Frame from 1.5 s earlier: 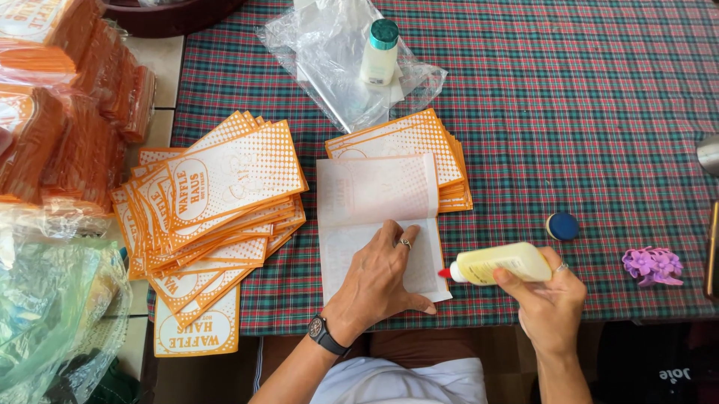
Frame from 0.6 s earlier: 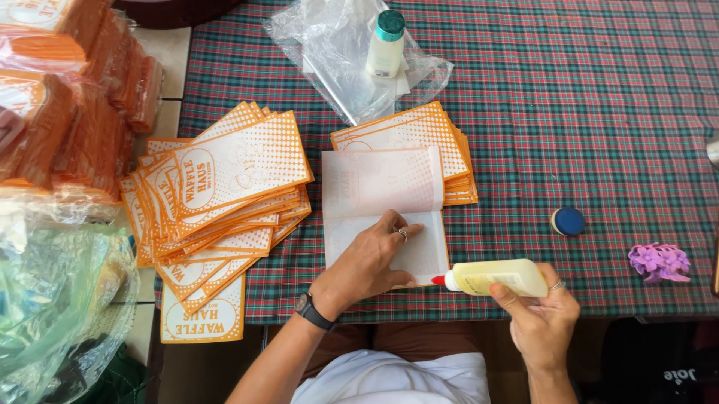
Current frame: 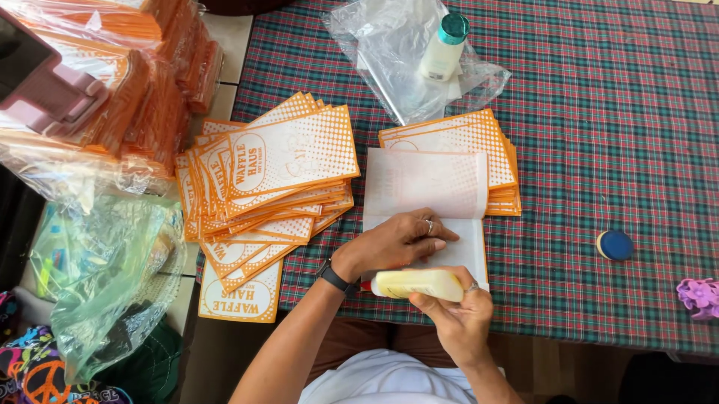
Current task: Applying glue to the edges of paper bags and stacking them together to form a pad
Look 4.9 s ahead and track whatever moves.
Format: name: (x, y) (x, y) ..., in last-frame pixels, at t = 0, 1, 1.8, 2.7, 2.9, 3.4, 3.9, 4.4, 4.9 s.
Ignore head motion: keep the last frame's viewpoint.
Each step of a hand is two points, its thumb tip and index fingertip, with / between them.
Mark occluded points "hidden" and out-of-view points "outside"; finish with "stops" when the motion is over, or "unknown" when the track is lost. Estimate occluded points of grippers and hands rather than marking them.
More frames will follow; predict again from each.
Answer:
glue bottle with red nozzle: (416, 284) (577, 256) stops
orange and white Waffle Haus paper bag: (425, 219) (427, 225) (444, 263) (429, 266) stops
left hand: (441, 245)/(459, 240) (432, 212)/(433, 152) (427, 357)/(407, 339) (386, 306)/(394, 289) (383, 300)/(395, 281) (369, 293)/(388, 280) (369, 288)/(383, 272) stops
right hand: (414, 294)/(424, 286) (586, 261)/(621, 246) (594, 271)/(604, 262) (478, 310)/(474, 299) (478, 308)/(474, 294) (476, 311)/(473, 295) (475, 311)/(473, 295) (479, 310)/(471, 296) (485, 308)/(477, 289)

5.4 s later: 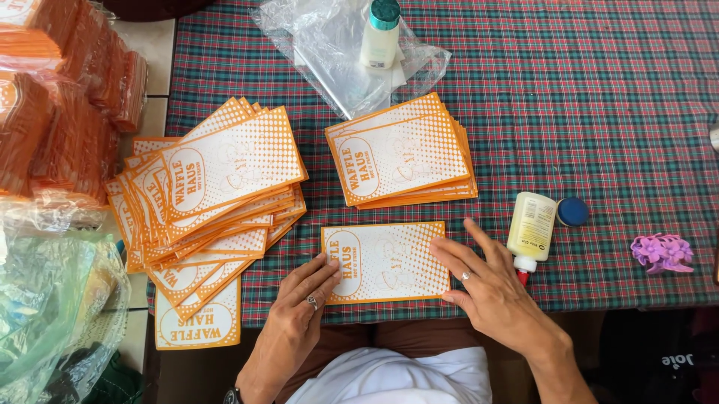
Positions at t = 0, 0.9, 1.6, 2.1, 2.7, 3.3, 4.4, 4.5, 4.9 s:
orange and white Waffle Haus paper bag: (385, 263) (384, 263) (381, 266) (392, 171) (392, 144) stops
orange and white Waffle Haus paper bag: (235, 163) (235, 163) (235, 163) (368, 313) (395, 262) (400, 259) (404, 245) stops
left hand: (323, 293)/(343, 275) (360, 261)/(356, 223) (382, 305)/(322, 223) (387, 322)/(402, 287) (330, 242)/(323, 213) (373, 256)/(372, 251) (348, 266)/(377, 256) (345, 268)/(374, 261) (362, 282)/(374, 268)
right hand: (446, 295)/(432, 249) (442, 301)/(435, 231) (454, 305)/(437, 228) (446, 194)/(419, 173) (452, 296)/(444, 262) (467, 281)/(442, 268) (373, 324)/(367, 293) stops

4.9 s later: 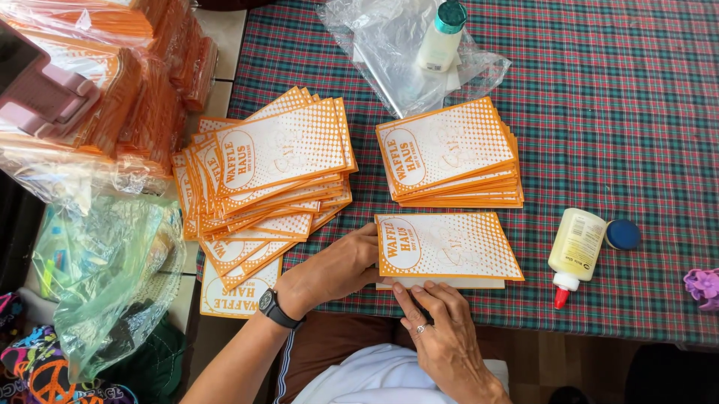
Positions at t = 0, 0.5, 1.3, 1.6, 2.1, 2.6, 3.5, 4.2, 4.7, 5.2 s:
left hand: (401, 277)/(415, 265) (401, 277)/(406, 272) (396, 288)/(406, 270) (395, 288)/(407, 271) (398, 283)/(405, 274) (400, 283)/(405, 276) (403, 277)/(411, 272) (401, 277)/(412, 272) (398, 272)/(396, 276) (400, 277)/(405, 274)
right hand: (404, 317)/(399, 288) (404, 316)/(400, 289) (453, 320)/(460, 286) (470, 317)/(480, 284) (408, 318)/(413, 288) (405, 328)/(415, 289) (461, 319)/(471, 287) (445, 317)/(452, 288) (394, 319)/(399, 289) (436, 324)/(451, 289)

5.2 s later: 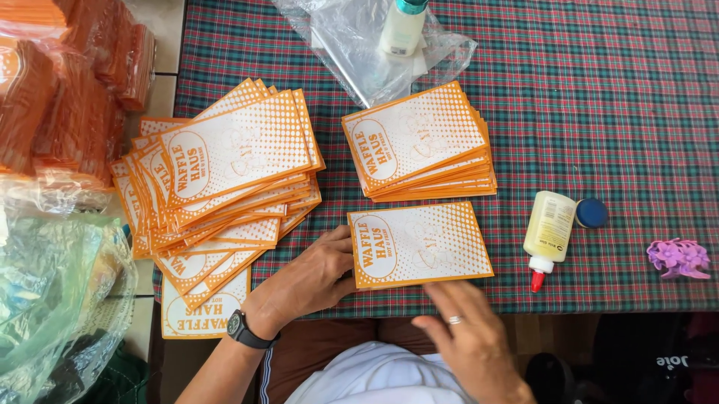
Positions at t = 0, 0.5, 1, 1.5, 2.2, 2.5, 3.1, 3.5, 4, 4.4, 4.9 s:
glue bottle with red nozzle: (548, 231) (548, 231) (548, 232) (530, 227) (536, 237) (525, 201) (564, 269) (535, 273) (425, 285) (522, 247) (555, 243)
orange and white Waffle Haus paper bag: (418, 246) (414, 211) (413, 207) (416, 209) (416, 209) (414, 209) (412, 208) (412, 206) (412, 208) (411, 207) (427, 211)
left hand: (376, 277)/(381, 274) (362, 277)/(399, 217) (450, 249)/(443, 216) (459, 284)/(444, 210) (454, 294)/(445, 211) (450, 300)/(443, 210) (454, 276)/(442, 209) (428, 277)/(443, 212) (429, 237)/(445, 221) (430, 240)/(442, 224) (437, 203)/(430, 127)
right hand: (415, 320)/(429, 284) (474, 306)/(475, 280) (544, 238)/(563, 213) (521, 239)/(546, 222) (521, 246)/(551, 231) (515, 208)/(542, 196) (550, 277)/(574, 262) (524, 279)/(547, 272) (415, 290)/(432, 277) (526, 261)/(550, 218) (553, 236)/(585, 210)

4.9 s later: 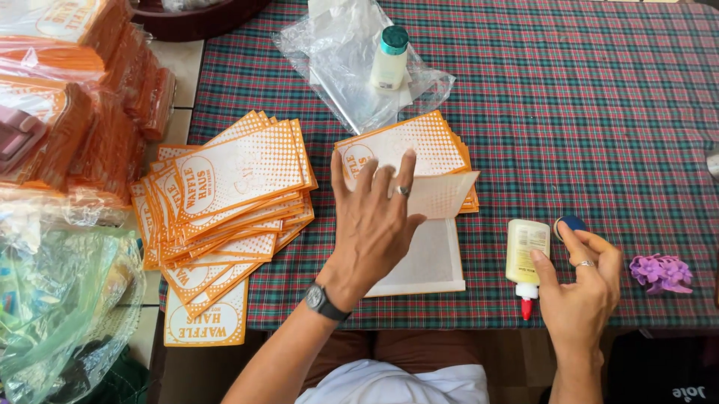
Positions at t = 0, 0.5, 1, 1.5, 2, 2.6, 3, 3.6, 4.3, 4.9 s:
orange and white Waffle Haus paper bag: (411, 224) (406, 253) (405, 252) (405, 252) (406, 252) (406, 252) (405, 252) (385, 269) (389, 271) (398, 214)
orange and white Waffle Haus paper bag: (240, 169) (240, 169) (240, 169) (240, 169) (240, 169) (240, 169) (240, 169) (240, 169) (240, 169) (283, 200)
left hand: (422, 218)/(410, 149) (388, 299)/(401, 283) (380, 295)/(392, 280) (377, 291)/(388, 281) (367, 292)/(376, 277) (357, 296)/(364, 290) (384, 288)/(372, 284) (417, 275)/(417, 262) (373, 275)/(346, 236) (217, 234)/(242, 190)
right hand: (537, 251)/(564, 225) (487, 279)/(488, 272) (458, 289)/(453, 276) (458, 291)/(452, 277) (457, 291)/(452, 278) (459, 284)/(455, 272) (462, 288)/(452, 227) (442, 310)/(436, 251) (467, 252)/(456, 229) (442, 238)/(421, 223)

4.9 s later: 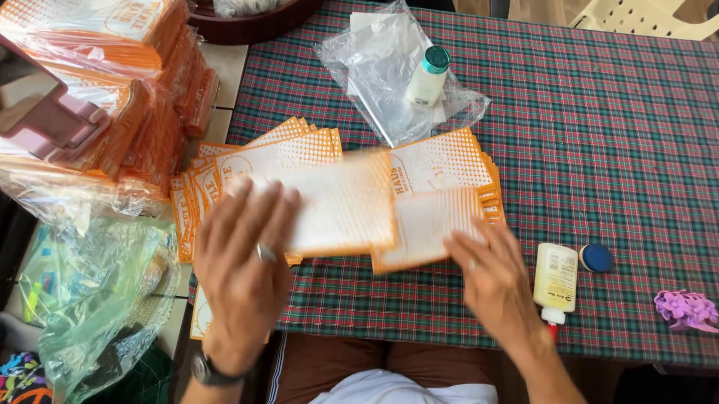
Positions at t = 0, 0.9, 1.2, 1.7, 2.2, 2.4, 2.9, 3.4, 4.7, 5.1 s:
glue bottle with red nozzle: (555, 281) (555, 281) (555, 281) (556, 283) (558, 275) (536, 270) (532, 268) (532, 268) (525, 278) (522, 256)
orange and white Waffle Haus paper bag: (428, 229) (433, 173) stops
orange and white Waffle Haus paper bag: (315, 205) (421, 289) (428, 276) (416, 273) (411, 252) stops
left hand: (268, 236)/(293, 195) (404, 281)/(400, 271) (421, 281)/(410, 241) (418, 278)/(427, 264) (446, 302)/(435, 246) (445, 296)/(435, 246) (459, 280)/(435, 247) (457, 322)/(435, 245) (447, 319)/(435, 244) (444, 328)/(434, 243)
right hand: (467, 256)/(448, 240) (495, 307)/(473, 304) (471, 303)/(439, 268) (550, 291)/(581, 266) (545, 283)/(565, 257) (534, 269)/(554, 248) (476, 318)/(477, 317) (472, 308)/(475, 299) (506, 286)/(529, 276) (504, 261)/(529, 243)

